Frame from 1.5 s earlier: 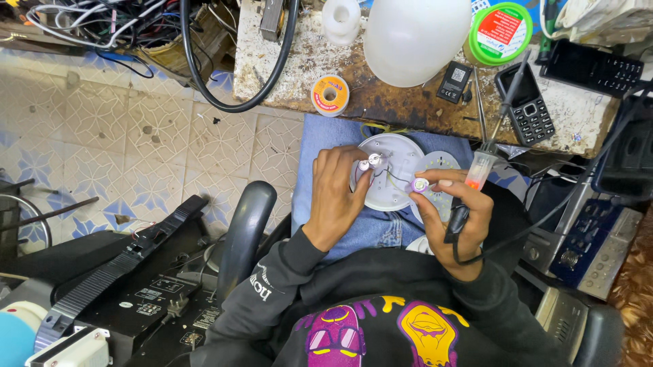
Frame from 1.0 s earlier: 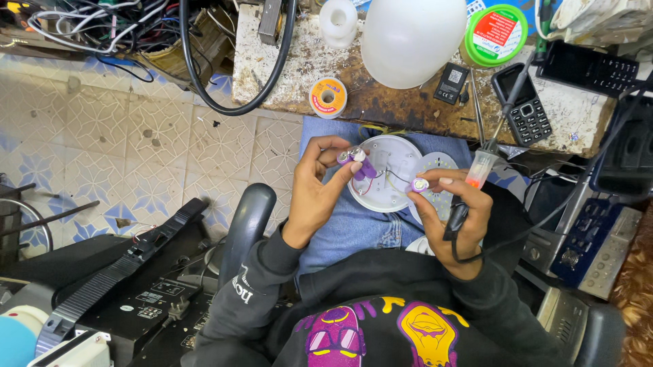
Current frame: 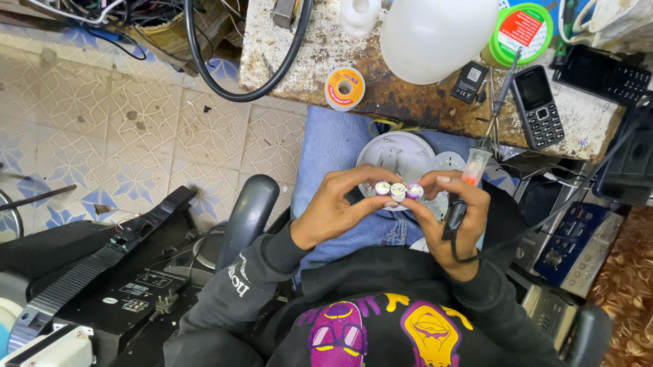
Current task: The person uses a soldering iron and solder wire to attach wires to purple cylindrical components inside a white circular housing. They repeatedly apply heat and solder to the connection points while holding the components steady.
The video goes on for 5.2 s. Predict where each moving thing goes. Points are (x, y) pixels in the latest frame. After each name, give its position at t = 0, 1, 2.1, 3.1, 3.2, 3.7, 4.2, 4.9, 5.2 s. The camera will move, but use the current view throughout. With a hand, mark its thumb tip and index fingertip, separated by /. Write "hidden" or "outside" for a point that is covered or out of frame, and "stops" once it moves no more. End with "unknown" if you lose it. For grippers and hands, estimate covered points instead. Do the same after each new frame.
soldering iron: (474, 168) (472, 166) (469, 172) (446, 173) (440, 176) (431, 189) (452, 190) (469, 195) (474, 196)
pair of purple battery cells: (390, 191) (386, 192) (379, 200) (372, 190) (371, 188) (368, 186) (352, 182) (378, 173) (382, 174)
single purple battery cell: (414, 192) (414, 193) (404, 195) (398, 182) (392, 185) (386, 188) stops
left hand: (396, 202)/(400, 179) (397, 202)/(408, 175) (400, 208)/(408, 182) (382, 188)/(392, 167) (383, 188)/(393, 166) (381, 189)/(392, 168) (378, 189)/(379, 167) (386, 179)/(370, 161) (385, 178)/(373, 163)
right hand: (402, 198)/(442, 177) (404, 201)/(445, 174) (403, 203)/(436, 183) (399, 188)/(410, 180) (398, 190)/(406, 184) (391, 201)/(395, 200) (405, 205)/(410, 204) (420, 208)/(430, 209) (423, 208)/(433, 211)

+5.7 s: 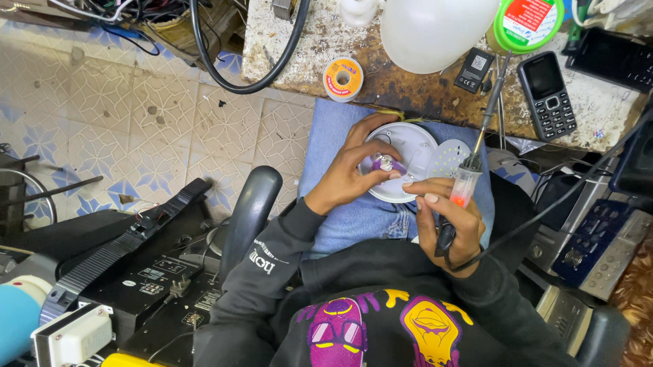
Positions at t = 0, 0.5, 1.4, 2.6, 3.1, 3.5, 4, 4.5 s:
soldering iron: (465, 186) (477, 186) (479, 184) (468, 196) (450, 192) (449, 207) (458, 189) (447, 169)
solder wire spool with orange label: (343, 79) (343, 79) (343, 79) (349, 76) (369, 201) (379, 211) (354, 195) (304, 156)
pair of purple battery cells: (387, 164) (388, 152) stops
left hand: (400, 176)/(400, 157) (383, 160)/(384, 135) (390, 152)/(391, 125) (368, 85)/(337, 62) (400, 215)/(369, 175) (408, 224)/(382, 188) (392, 206)/(385, 195) (343, 161)/(341, 166)
right hand: (416, 198)/(424, 199) (424, 199)/(435, 202) (427, 201)/(437, 202) (438, 253)/(442, 215) (411, 215)/(420, 207) (414, 216)/(419, 222) (429, 195)/(428, 202) (416, 190)/(409, 180)

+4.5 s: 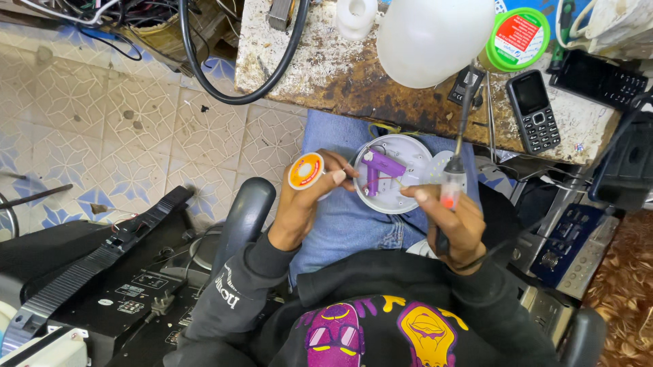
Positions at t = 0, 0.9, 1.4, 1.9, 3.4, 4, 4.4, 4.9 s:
soldering iron: (452, 185) (460, 188) (449, 178) (440, 178) (433, 170) (435, 170) (426, 172) (421, 171)
solder wire spool with orange label: (307, 171) (402, 193) (397, 215) (367, 189) (365, 186) (373, 185) (362, 178) (357, 177)
pair of purple battery cells: (386, 163) (386, 163) (381, 168) (382, 170) (390, 171) (386, 170) (391, 186) (390, 186)
left hand: (347, 176)/(344, 181) (404, 204)/(404, 188) (393, 218)/(398, 203) (372, 199)/(371, 178) (384, 209)/(392, 181) (390, 200)/(387, 176) (382, 198)/(374, 181) (376, 195)/(368, 184)
right hand: (420, 205)/(413, 195) (407, 209)/(413, 197) (412, 190)/(411, 185) (395, 187)/(402, 182) (395, 184)/(399, 170) (396, 182)/(399, 171) (381, 189)/(393, 173) (378, 189)/(391, 171)

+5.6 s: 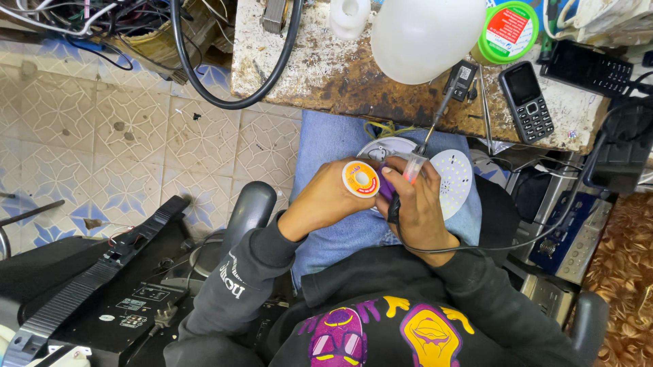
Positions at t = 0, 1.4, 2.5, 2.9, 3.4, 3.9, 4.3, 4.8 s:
soldering iron: (413, 169) (415, 169) (427, 192) (415, 187) (418, 189) (460, 228) (471, 258) (407, 218)
solder wire spool with orange label: (360, 179) (345, 195) (342, 197) (341, 196) (346, 200) stops
left hand: (382, 199)/(374, 178) (370, 216)/(373, 203) (369, 212)/(374, 195) (373, 210)/(376, 196) (369, 212)/(379, 187) (366, 209)/(376, 189) (364, 210)/(374, 193) (369, 213)/(379, 190)
right hand: (376, 191)/(384, 169) (386, 189)/(385, 171) (396, 205)/(394, 200) (394, 202)/(384, 197) (392, 212)/(389, 201) (458, 285)/(472, 242) (486, 275)/(483, 260) (396, 230)/(387, 228)

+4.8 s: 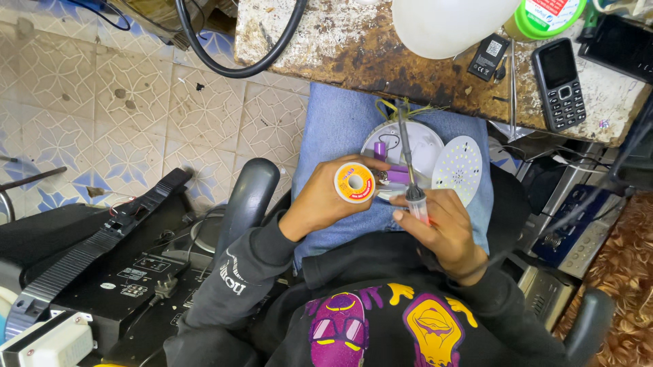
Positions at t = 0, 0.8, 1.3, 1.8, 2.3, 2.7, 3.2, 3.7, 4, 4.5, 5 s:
soldering iron: (416, 204) (419, 179) (467, 225) (465, 242) (464, 235) (465, 236) (405, 200) (405, 177) (403, 176) (397, 177) (404, 175)
pair of purple battery cells: (398, 175) (397, 175) (400, 177) (399, 176) (397, 176) (396, 179) (392, 176) (388, 174) stops
left hand: (376, 197)/(388, 173) (373, 201)/(381, 187) (370, 197)/(383, 178) (370, 196)/(383, 175) (370, 196)/(380, 174) (368, 198)/(380, 172) (372, 202)/(383, 177) (375, 201)/(380, 179) (374, 194)/(380, 168) (373, 188)/(378, 168) (373, 194)/(379, 175)
right hand: (403, 217)/(395, 213) (401, 196)/(397, 183) (445, 247)/(460, 233) (470, 253)/(471, 246) (463, 247)/(467, 232) (465, 253)/(473, 240) (391, 212)/(383, 208) (397, 187)/(387, 179) (396, 186)/(384, 177) (395, 187)/(379, 178) (396, 186)/(384, 175)

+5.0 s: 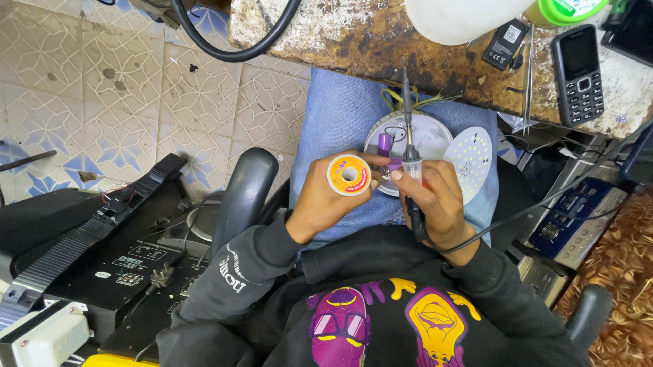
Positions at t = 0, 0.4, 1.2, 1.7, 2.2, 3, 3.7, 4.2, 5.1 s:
soldering iron: (412, 169) (405, 170) (428, 179) (477, 234) (472, 232) (466, 240) (449, 247) (445, 247) (444, 249)
right hand: (403, 180)/(391, 169) (397, 183)/(386, 172) (413, 197)/(412, 181) (481, 243)/(489, 240) (489, 244)/(499, 236) (475, 250)/(481, 247) (452, 254)/(457, 248) (446, 253)/(455, 253) (444, 260)/(454, 254)

